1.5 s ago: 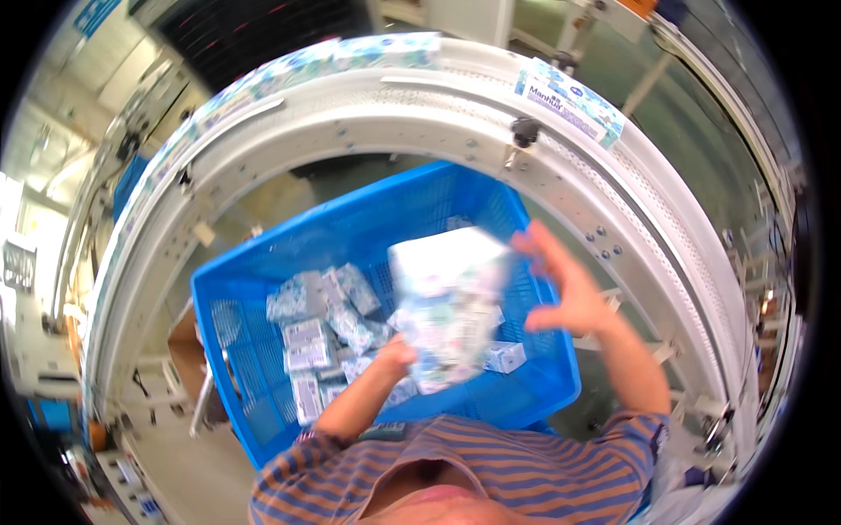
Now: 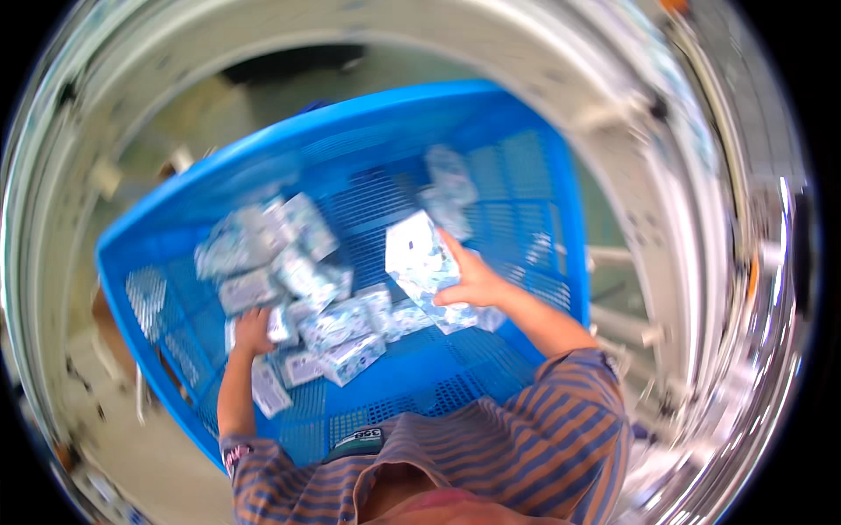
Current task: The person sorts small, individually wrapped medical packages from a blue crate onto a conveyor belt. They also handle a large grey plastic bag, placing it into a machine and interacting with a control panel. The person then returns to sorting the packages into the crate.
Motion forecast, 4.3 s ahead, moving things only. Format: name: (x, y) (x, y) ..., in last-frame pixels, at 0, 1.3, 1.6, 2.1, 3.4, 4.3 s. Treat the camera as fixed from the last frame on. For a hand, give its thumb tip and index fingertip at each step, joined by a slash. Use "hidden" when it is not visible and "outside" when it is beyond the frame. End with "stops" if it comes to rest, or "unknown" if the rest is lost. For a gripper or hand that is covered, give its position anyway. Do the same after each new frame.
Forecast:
white and blue floral tissue pack: (423, 262) (733, 278) hidden hidden hidden hidden
white and blue floral tissue pack: (486, 316) (486, 316) (486, 316) (486, 316) (445, 283) (463, 262)
white and blue floral tissue pack: hidden hidden hidden hidden (341, 319) (325, 247)
left hand: (273, 345)/(268, 309) (419, 391)/(394, 378) (370, 398)/(335, 400) (373, 416)/(360, 414) (335, 334)/(328, 303) (323, 258)/(323, 256)
right hand: (437, 303)/(437, 229) (733, 313)/(753, 283) (476, 290)/(456, 255) (463, 277)/(449, 264) (456, 285)/(435, 256) (481, 291)/(486, 256)

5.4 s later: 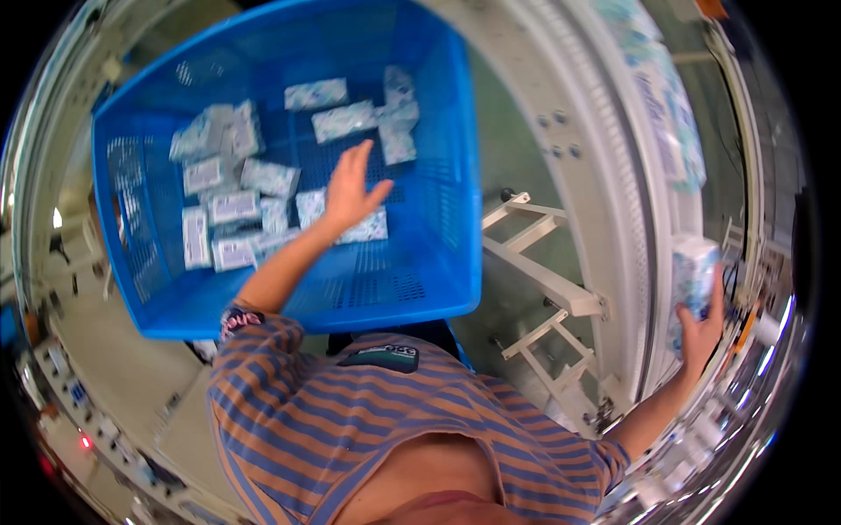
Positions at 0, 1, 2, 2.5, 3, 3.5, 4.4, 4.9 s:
white and blue floral tissue pack: (344, 121) (330, 144) (662, 418) hidden hidden hidden hidden hidden
white and blue floral tissue pack: (269, 177) (275, 173) (689, 399) hidden hidden hidden hidden hidden
left hand: (387, 183)/(368, 143) (294, 199)/(295, 165) (676, 335)/(681, 332) (371, 336)/(386, 325) (292, 451)/(277, 450) (257, 477)/(242, 469) (296, 518)/(285, 511) outside
right hand: (683, 302)/(717, 268) (342, 175)/(358, 138) (647, 420)/(660, 384) (692, 343)/(697, 331) (258, 488)/(245, 487) outside outside outside

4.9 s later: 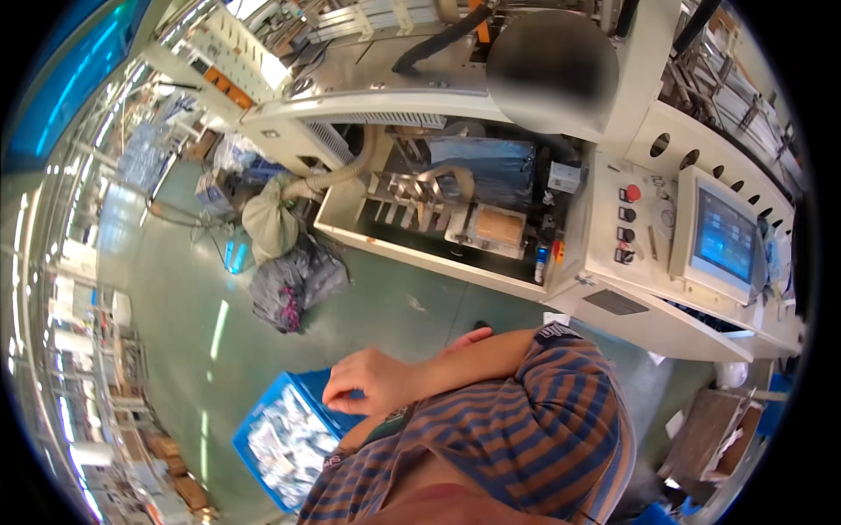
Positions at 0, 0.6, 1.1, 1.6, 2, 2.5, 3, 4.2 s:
grey plastic bag: hidden hidden hidden hidden (545, 49) (546, 45) (531, 67) (473, 74)
left hand: (457, 349)/(479, 331) (441, 260)/(464, 271) (478, 210)/(496, 209) (427, 106)/(410, 91) (423, 118)/(413, 103) (427, 114)/(419, 103) (429, 109)/(423, 99) (432, 122)/(427, 106)
right hand: (337, 404)/(336, 400) (326, 188)/(330, 184) (437, 144)/(442, 135) (532, 68)/(534, 72) (530, 45)/(543, 59) (550, 43)/(552, 49) (533, 50)/(545, 67) (446, 69)/(441, 72)

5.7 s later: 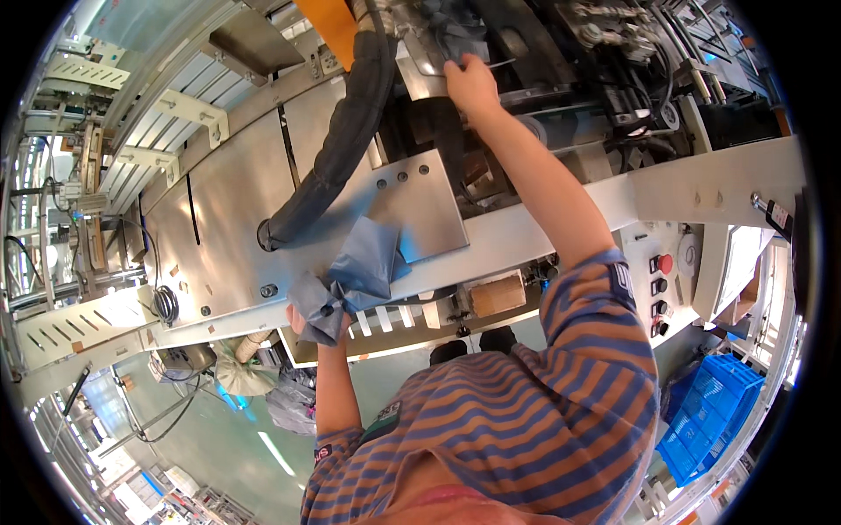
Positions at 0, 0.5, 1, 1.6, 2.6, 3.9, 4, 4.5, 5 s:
grey plastic bag: (352, 276) (341, 303) (348, 275) (405, 403) (340, 300) (345, 317) (346, 328) (344, 338) (347, 309)
grey plastic bag: (457, 29) (447, 30) (507, 32) (559, 401) hidden hidden hidden hidden hidden
grey plastic bag: hidden hidden hidden hidden (457, 24) (449, 35) (442, 33) (433, 37) (419, 44)
left hand: (336, 292)/(319, 282) (337, 306)/(317, 290) (338, 300)/(318, 276) (403, 418)/(396, 367) (327, 289)/(314, 290) (324, 304)/(313, 302) (324, 310)/(313, 307) (321, 312)/(309, 308) (328, 299)/(319, 294)
right hand: (447, 62)/(465, 59) (465, 37)/(485, 66) (548, 15)/(535, 15) (576, 420)/(588, 411) (462, 45)/(465, 51) (458, 41)/(475, 43) (449, 40)/(469, 42) (456, 34)/(466, 34) (428, 63)/(435, 59)

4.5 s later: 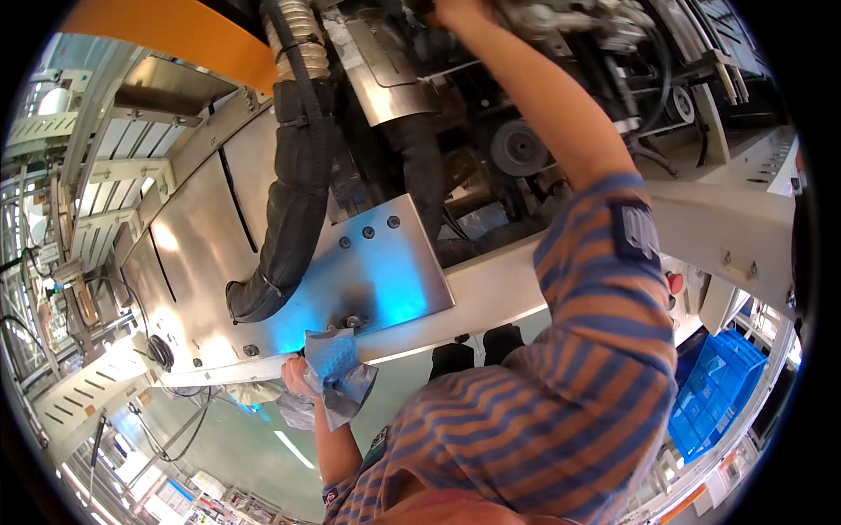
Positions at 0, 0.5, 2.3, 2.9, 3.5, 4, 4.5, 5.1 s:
grey plastic bag: (338, 374) (335, 348) (319, 327) (351, 487) (358, 497) (324, 488) (337, 477) (374, 476)
grey plastic bag: (390, 25) (369, 41) (619, 254) (433, 501) (448, 491) (389, 477) (399, 481) (407, 483)
left hand: (311, 351)/(298, 348) (314, 340)/(304, 338) (308, 326)/(288, 318) (386, 498)/(380, 451) (393, 490)/(378, 479) (348, 482)/(342, 477) (356, 485)/(347, 468) (384, 485)/(388, 471)
right hand: (420, 16)/(433, 13) (382, 65)/(393, 56) (650, 335)/(652, 285) (461, 497)/(450, 499) (475, 516)/(493, 489) (428, 478)/(418, 457) (411, 487)/(403, 475) (404, 496)/(412, 484)

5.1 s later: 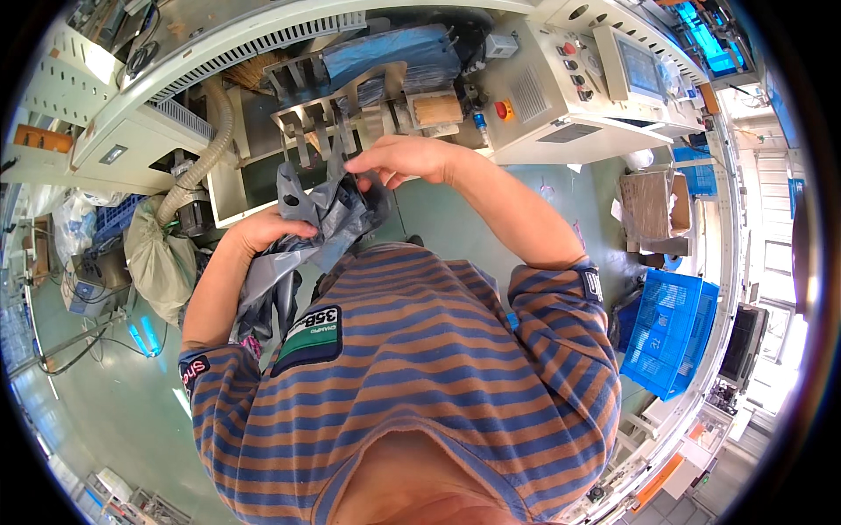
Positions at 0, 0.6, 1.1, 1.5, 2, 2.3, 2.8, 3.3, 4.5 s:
grey plastic bag: (300, 217) (269, 175) (287, 196) (301, 235) (315, 262) (293, 249) (192, 175) (237, 201) (267, 205)
grey plastic bag: (352, 203) (326, 172) (344, 178) (368, 182) (441, 134) (429, 156) (356, 147) (366, 159) (361, 175)
left hand: (312, 232)/(318, 223) (289, 188)/(307, 178) (304, 214)/(319, 207) (323, 271)/(328, 259) (328, 300)/(331, 285) (313, 271)/(302, 250) (234, 210)/(238, 188) (278, 211)/(263, 196) (265, 206)/(276, 185)
right hand: (355, 175)/(362, 185) (364, 174)/(368, 178) (367, 157)/(360, 160) (425, 133)/(410, 133) (520, 95)/(503, 94) (509, 142)/(507, 153) (437, 144)/(433, 158) (427, 117)/(402, 123) (412, 143)/(403, 145)

